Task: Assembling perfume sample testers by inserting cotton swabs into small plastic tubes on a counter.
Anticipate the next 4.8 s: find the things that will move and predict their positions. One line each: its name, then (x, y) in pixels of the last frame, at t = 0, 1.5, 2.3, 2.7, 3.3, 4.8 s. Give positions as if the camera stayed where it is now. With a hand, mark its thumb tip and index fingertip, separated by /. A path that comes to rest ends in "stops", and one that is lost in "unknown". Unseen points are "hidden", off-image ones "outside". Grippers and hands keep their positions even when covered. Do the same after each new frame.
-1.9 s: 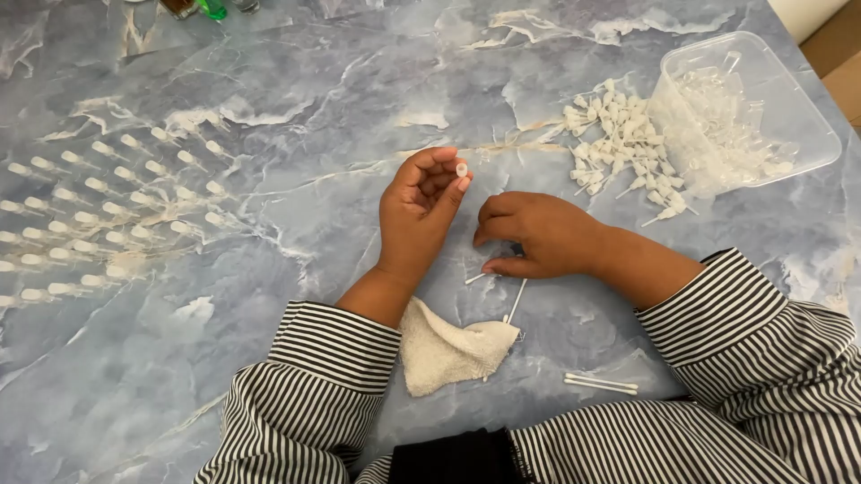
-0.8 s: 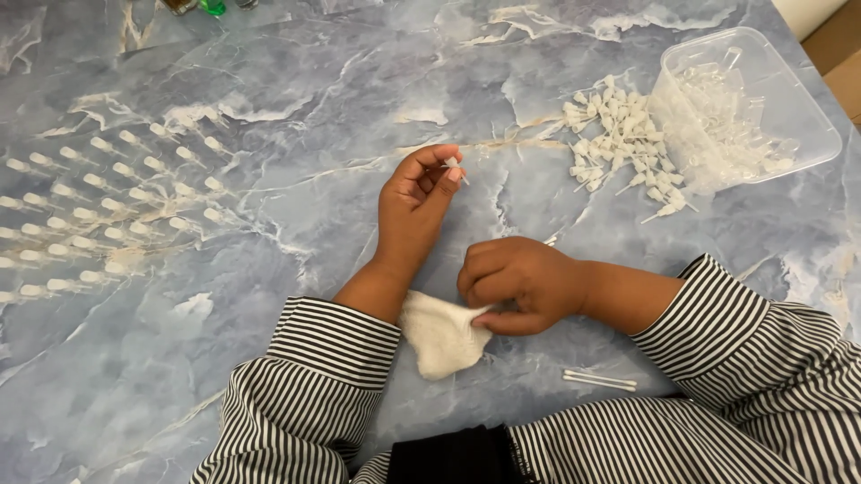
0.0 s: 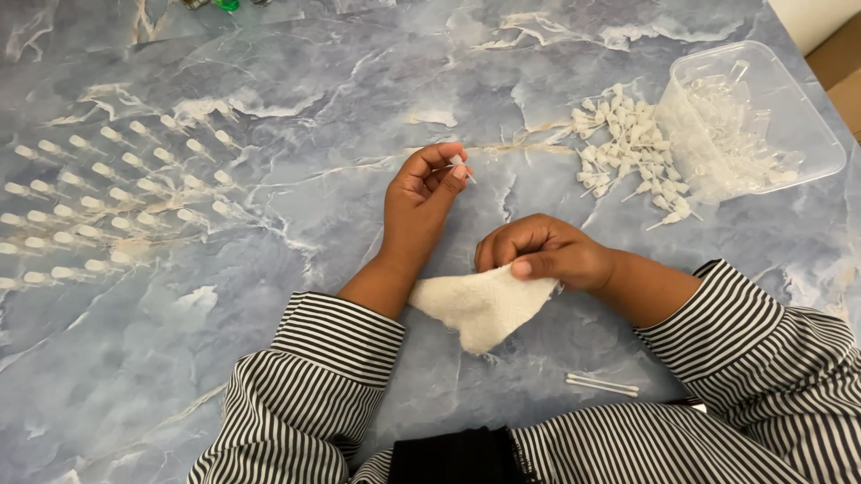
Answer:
white cloth: (484, 305) (489, 380) (498, 202) (501, 207) (501, 209) (492, 330)
white cap with applicator stem: (459, 164) (461, 165) (479, 180) (483, 183) (479, 180) (463, 175)
white cotton swab: hidden (530, 259) (530, 259) (530, 259) (530, 259) (513, 263)
left hand: (462, 166)/(459, 147) (466, 168)/(460, 150) (485, 189)/(477, 170) (492, 191)/(483, 171) (490, 187)/(483, 165) (479, 177)/(476, 158)
right hand: (510, 271)/(511, 285) (484, 393)/(492, 372) (497, 201)/(499, 177) (500, 203)/(499, 185) (501, 201)/(500, 185) (501, 266)/(508, 259)

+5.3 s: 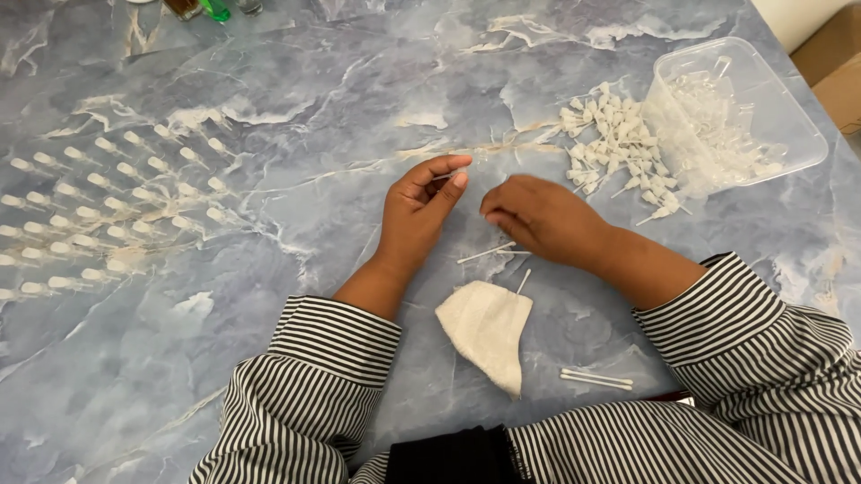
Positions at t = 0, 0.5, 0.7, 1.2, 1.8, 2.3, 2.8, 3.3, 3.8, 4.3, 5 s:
white cap with applicator stem: (453, 173) (468, 181) (476, 186) (478, 187) (468, 178) (495, 180) (498, 128) (494, 135) (486, 149) (486, 144) (508, 132)
white cotton swab: (511, 226) (517, 186) (519, 191) (521, 189) (498, 255) (519, 272) stops
small clear tube: (491, 137) (491, 137) (491, 137) (491, 137) (491, 137) (491, 137) (487, 151) (485, 155) (483, 161) (487, 156) (490, 140)
left hand: (465, 173)/(467, 156) (481, 187)/(475, 163) (487, 195)/(480, 171) (487, 195)/(482, 177) (473, 182)/(465, 168) (495, 181)/(496, 171) (490, 169)/(490, 127) (484, 168)/(488, 148) (484, 169)/(487, 155) (490, 167)/(489, 152) (483, 155)/(478, 131)
right hand: (486, 221)/(488, 212) (504, 186)/(498, 147) (501, 191)/(497, 151) (504, 187)/(504, 147) (481, 254)/(475, 244) (496, 190)/(498, 171) (497, 129)/(497, 115) (495, 136)/(493, 124) (488, 147)/(489, 151) (485, 168)/(481, 136) (507, 146)/(508, 120)

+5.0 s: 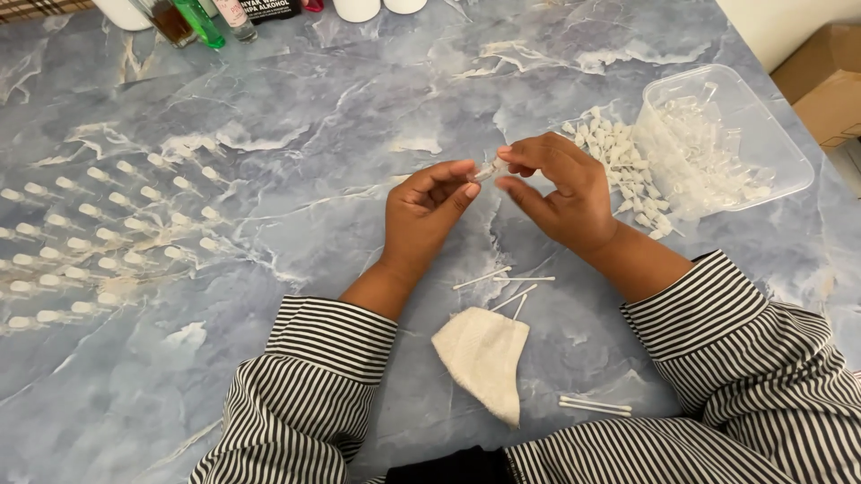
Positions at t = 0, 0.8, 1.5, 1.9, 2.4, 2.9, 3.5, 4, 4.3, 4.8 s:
white cap with applicator stem: (499, 164) (503, 166) (482, 155) (481, 169) (412, 215) (150, 324) (81, 328) (84, 323) (85, 323) (103, 312)
small clear tube: (482, 172) (493, 187) (481, 176) (480, 181) (422, 216) (186, 312) (114, 328) (116, 325) (115, 325) (128, 317)
left hand: (476, 187)/(470, 163) (486, 191)/(490, 180) (476, 184)/(475, 162) (479, 184)/(475, 165) (425, 218)/(423, 197) (206, 299)/(188, 281) (139, 350)/(115, 318) (158, 342)/(128, 313) stops
right hand: (499, 178)/(499, 154) (495, 176)/(498, 152) (488, 182)/(492, 160) (486, 181)/(487, 168) (447, 201)/(446, 187) (222, 287)/(214, 267) (152, 305)/(147, 295) (158, 303)/(147, 292) (160, 303)/(146, 289) (164, 301)/(141, 285)

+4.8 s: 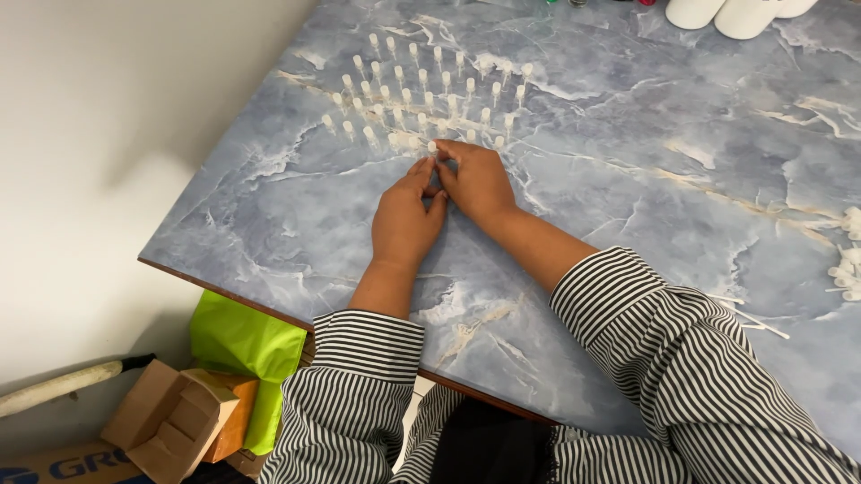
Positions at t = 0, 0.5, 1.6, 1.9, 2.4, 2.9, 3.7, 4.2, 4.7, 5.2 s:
left hand: (442, 196)/(431, 159) (429, 192)/(426, 176) (757, 213)/(787, 173) (751, 226)/(770, 201) (748, 233)/(768, 200) (743, 237)/(764, 202) (739, 236)/(759, 201) (740, 235)/(760, 201) (754, 229)/(777, 196) outside
right hand: (441, 167)/(434, 147) (451, 172)/(448, 154) (717, 232)/(720, 208) (707, 241)/(714, 220) (719, 236)/(719, 222) (722, 239)/(719, 222) (723, 236)/(720, 219) (720, 237)/(717, 218) (729, 236)/(731, 211) outside

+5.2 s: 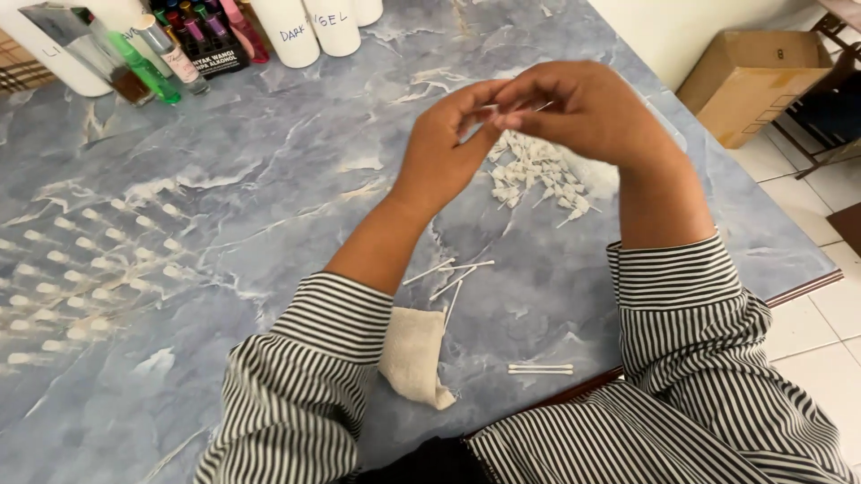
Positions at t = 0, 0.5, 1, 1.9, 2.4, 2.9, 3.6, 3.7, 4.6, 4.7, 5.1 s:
small clear tube: hidden hidden hidden (589, 99) (536, 81) (435, 163) (420, 193) (420, 194) (417, 185) stops
left hand: (509, 117)/(515, 87) (585, 92)/(595, 70) (565, 110)/(581, 121) (581, 96)/(592, 88) (532, 86)/(532, 65) (434, 169)/(430, 148) (417, 188)/(415, 169) stops
right hand: (505, 121)/(499, 107) (595, 82)/(593, 84) (616, 108)/(607, 103) (604, 114)/(598, 103) (544, 101)/(546, 88) (435, 184)/(435, 175) (426, 207)/(424, 195) (426, 208)/(424, 196) (428, 205)/(427, 181) stops

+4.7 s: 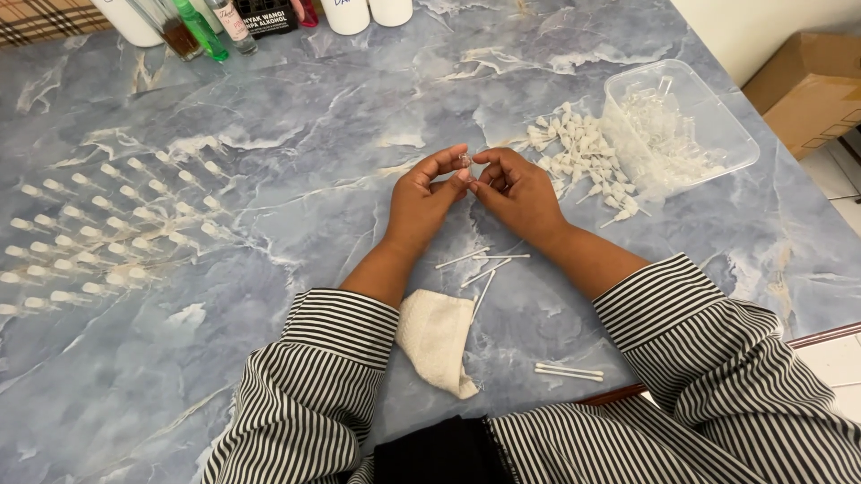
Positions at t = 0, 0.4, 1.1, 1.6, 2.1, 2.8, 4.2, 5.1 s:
right hand: (473, 185)/(473, 162) (477, 184)/(477, 158) (477, 188)/(474, 162) (475, 190)/(470, 164) (475, 191)/(471, 166) (478, 188)/(475, 151) (475, 189)/(469, 144) (472, 195)/(464, 157)

